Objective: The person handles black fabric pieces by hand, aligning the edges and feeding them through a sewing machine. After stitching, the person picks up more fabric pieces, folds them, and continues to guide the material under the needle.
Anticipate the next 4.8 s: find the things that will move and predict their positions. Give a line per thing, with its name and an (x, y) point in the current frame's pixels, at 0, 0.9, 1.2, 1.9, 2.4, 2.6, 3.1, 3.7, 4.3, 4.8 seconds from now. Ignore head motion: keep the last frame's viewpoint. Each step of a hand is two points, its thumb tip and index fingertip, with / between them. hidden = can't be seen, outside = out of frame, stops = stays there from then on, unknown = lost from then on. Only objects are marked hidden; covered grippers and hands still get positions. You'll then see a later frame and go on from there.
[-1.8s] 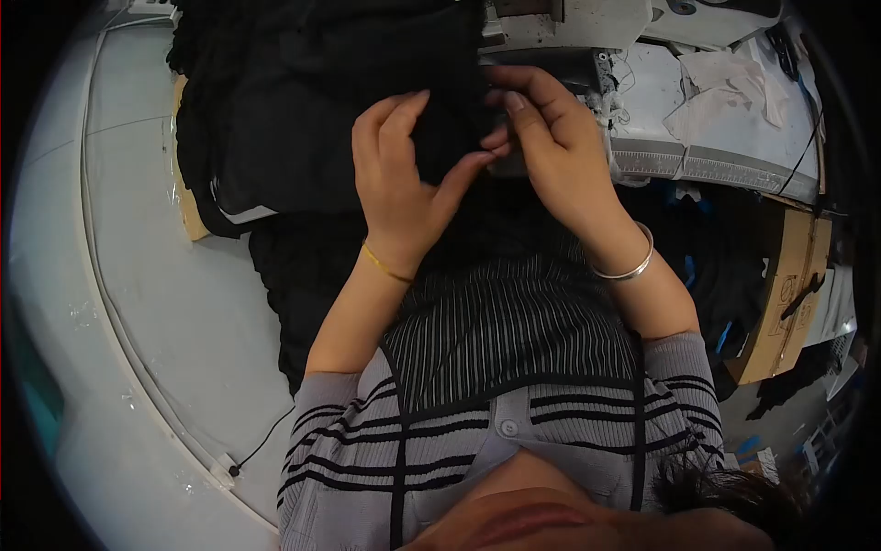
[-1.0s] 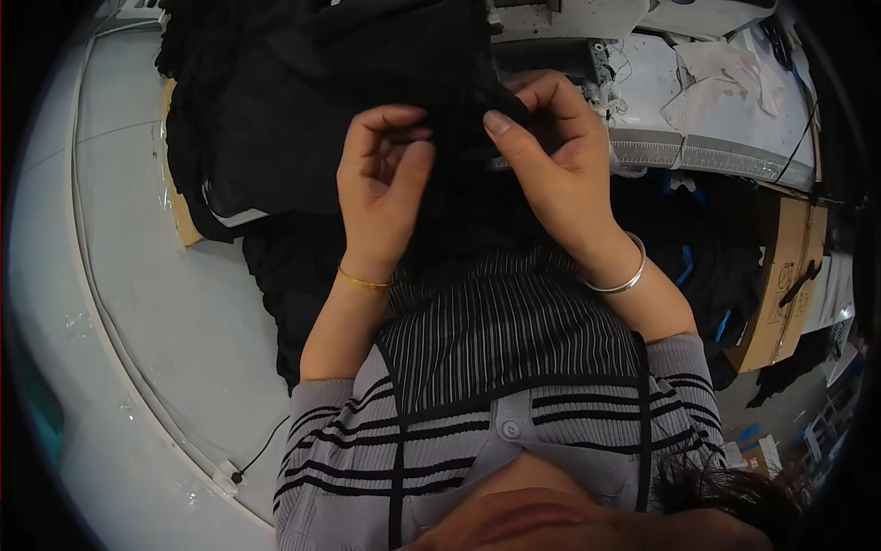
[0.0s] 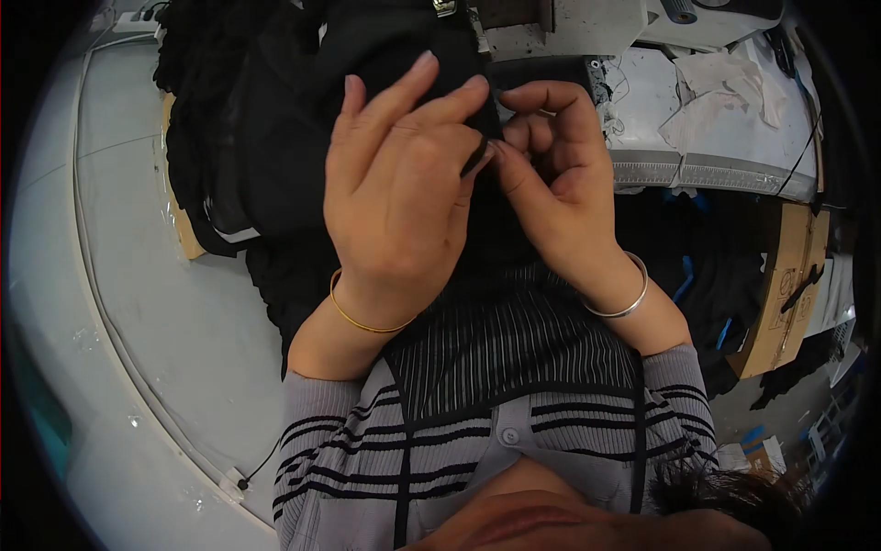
black fabric garment: (406, 76) (403, 54) (431, 81) (393, 41) (404, 109) (376, 144) (402, 180) (367, 186) (376, 193) (373, 176)
left hand: (468, 150)/(462, 140) (456, 119)/(459, 109) (409, 83)/(407, 73) (455, 84)/(458, 80) (363, 123)/(325, 90) (247, 128)/(243, 103) (372, 177)/(347, 151) (291, 185)/(298, 168) (345, 184)/(333, 155) (311, 199)/(298, 178)
right hand: (485, 151)/(504, 100) (491, 150)/(460, 104) (476, 148)/(468, 93) (472, 138)/(490, 85) (468, 112)/(482, 100) (446, 191)/(434, 186) (445, 224)/(449, 219) (443, 229)/(449, 214) (438, 234)/(453, 227) (442, 231)/(461, 226)

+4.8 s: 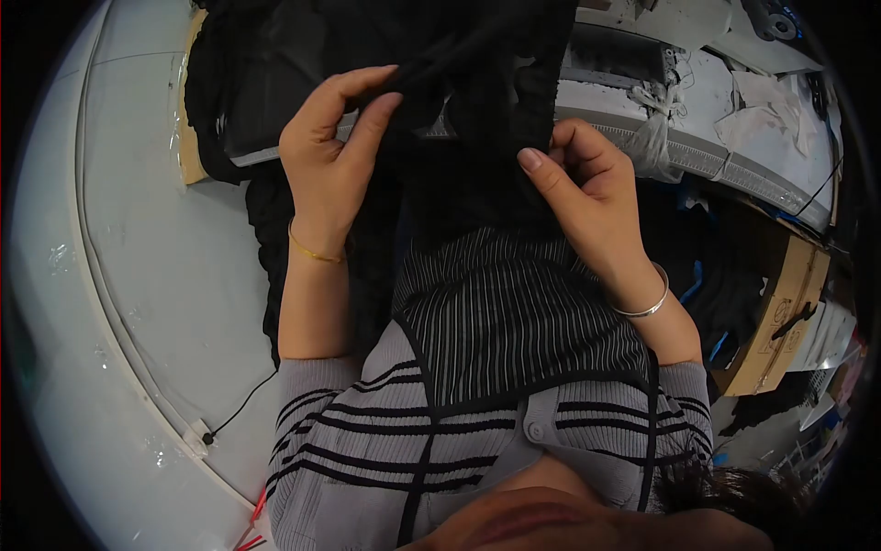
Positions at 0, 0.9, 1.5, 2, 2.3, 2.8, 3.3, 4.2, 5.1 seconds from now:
black fabric garment: (461, 83) (493, 113) (504, 93) outside outside (468, 6) (501, 15) (534, 36) outside
left hand: (377, 96)/(372, 66) (434, 115)/(435, 94) (541, 182)/(552, 168) outside (421, 50)/(393, 37) (460, 94)/(441, 88) (500, 123)/(510, 142) (577, 162)/(583, 176) (583, 84)/(599, 85)
right hand: (521, 157)/(537, 158) (538, 176)/(548, 174) (559, 215)/(538, 169) (464, 117)/(455, 72) (556, 8)/outside (548, 24)/(561, 10) (573, 111)/(563, 79) (596, 53)/(584, 44) (627, 43)/(594, 20)

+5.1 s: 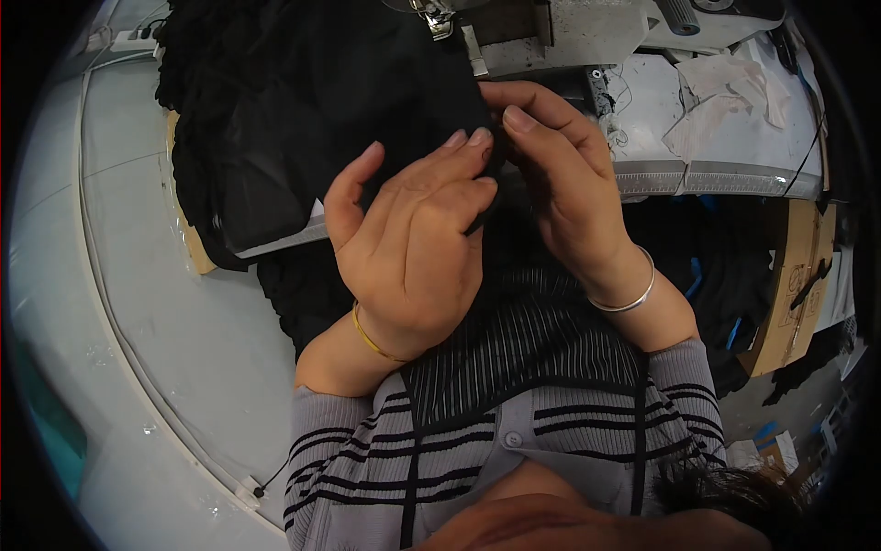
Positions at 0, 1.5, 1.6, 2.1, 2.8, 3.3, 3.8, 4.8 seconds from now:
black fabric garment: (399, 103) (437, 110) (444, 109) (409, 59) (464, 115) (402, 113) (438, 142) (390, 129)
left hand: (460, 188)/(473, 188) (417, 58)/(419, 46) (435, 61)/(437, 49) (462, 93)/(464, 77) (463, 78)/(462, 62) (328, 53)/(323, 23) (444, 180)/(389, 149) (276, 135)/(324, 115)
right hand: (506, 113)/(469, 95) (496, 129)/(473, 95) (491, 137)/(474, 100) (490, 136)/(472, 96) (497, 140)/(496, 98) (411, 178)/(395, 154) (465, 141)/(469, 141) (454, 158)/(466, 151)

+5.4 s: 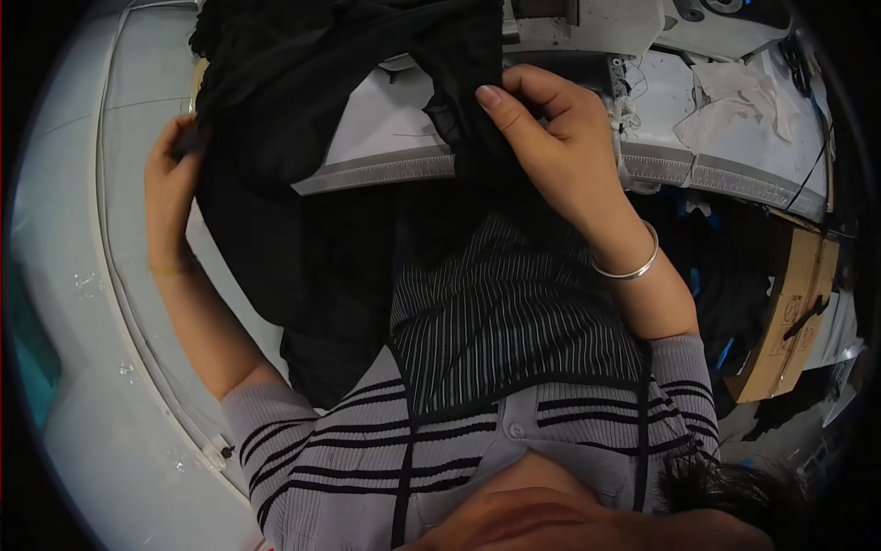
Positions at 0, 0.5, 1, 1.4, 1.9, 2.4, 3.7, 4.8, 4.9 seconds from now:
black fabric garment: (413, 48) (466, 80) (449, 62) (464, 89) (480, 70) (473, 67) (384, 81) (433, 78) (442, 85)
left hand: (204, 133)/(205, 118) (394, 23)/(397, 1) (498, 45)/(481, 34) (460, 47)/(449, 32) (465, 48)/(475, 37) (447, 49)/(444, 42) (327, 85)/(327, 44) (325, 39)/(307, 39) (381, 82)/(346, 72)
right hand: (479, 101)/(487, 101) (510, 88)/(512, 83) (486, 102)/(469, 42) (501, 120)/(507, 60) (506, 113)/(480, 46) (501, 111)/(497, 60) (389, 124)/(387, 112) (522, 107)/(522, 61) (501, 106)/(484, 42)

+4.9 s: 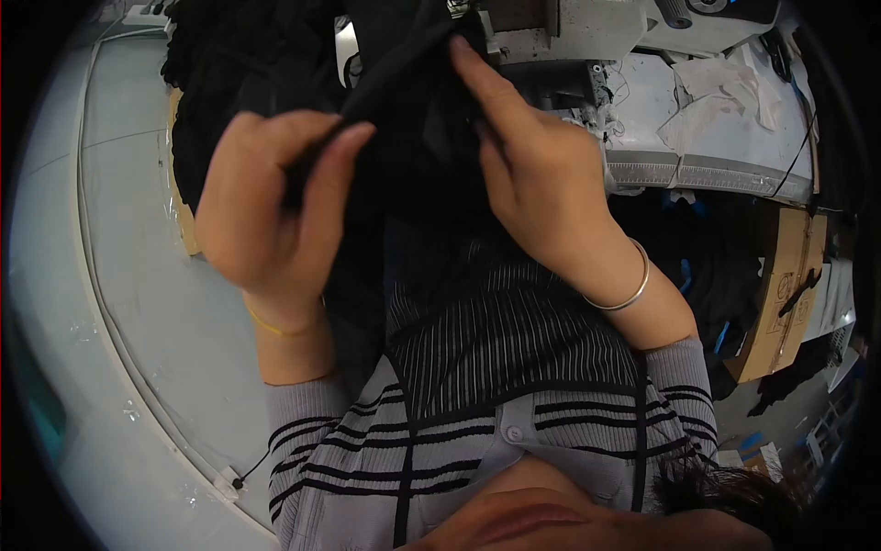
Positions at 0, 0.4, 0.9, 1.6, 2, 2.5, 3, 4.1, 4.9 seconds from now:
black fabric garment: (420, 117) (438, 105) (438, 111) (435, 87) (459, 98) (471, 121) (427, 144) (448, 308) (459, 320)
left hand: (356, 123)/(319, 118) (473, 200)/(467, 199) (362, 77)/(363, 75) (458, 130)/(456, 134) (449, 67)/(444, 59) (463, 94)/(471, 83) (447, 52)/(466, 37) (376, 337)/(393, 357) (477, 354)/(481, 367)
right hand: (481, 129)/(460, 64) (494, 166)/(496, 117) (482, 143)/(485, 89) (487, 142)/(486, 105) (477, 94)/(478, 79) (486, 94)/(493, 95) (443, 140)/(465, 137) (497, 316)/(504, 301) (493, 365)/(498, 352)

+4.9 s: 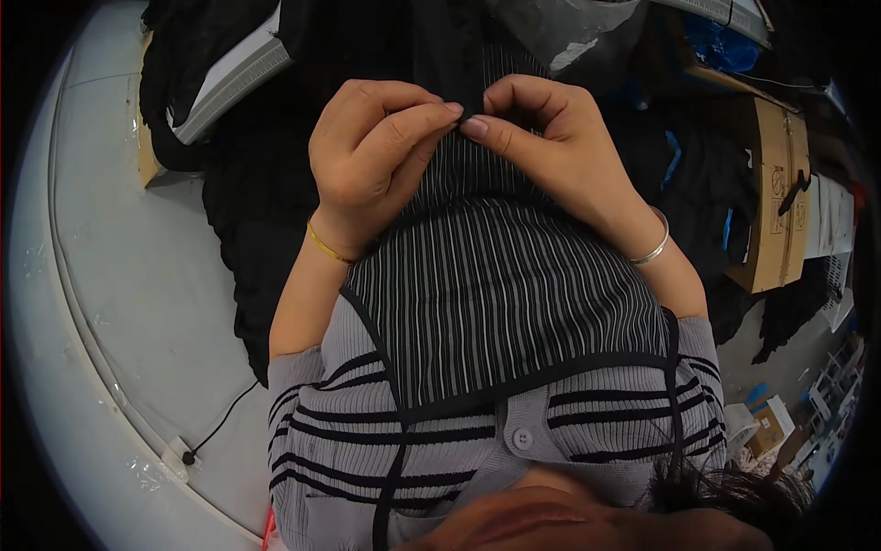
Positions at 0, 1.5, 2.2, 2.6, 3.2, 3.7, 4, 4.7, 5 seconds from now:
black fabric garment: (413, 55) outside outside outside outside outside outside outside outside
left hand: (445, 120)/(452, 111) (85, 83)/(86, 89) (88, 82)/(67, 104) (95, 107)/(73, 114) (89, 184)/(88, 135) outside outside unknown
right hand: (471, 132)/(476, 127) outside outside (242, 32)/(225, 9) outside outside outside outside outside

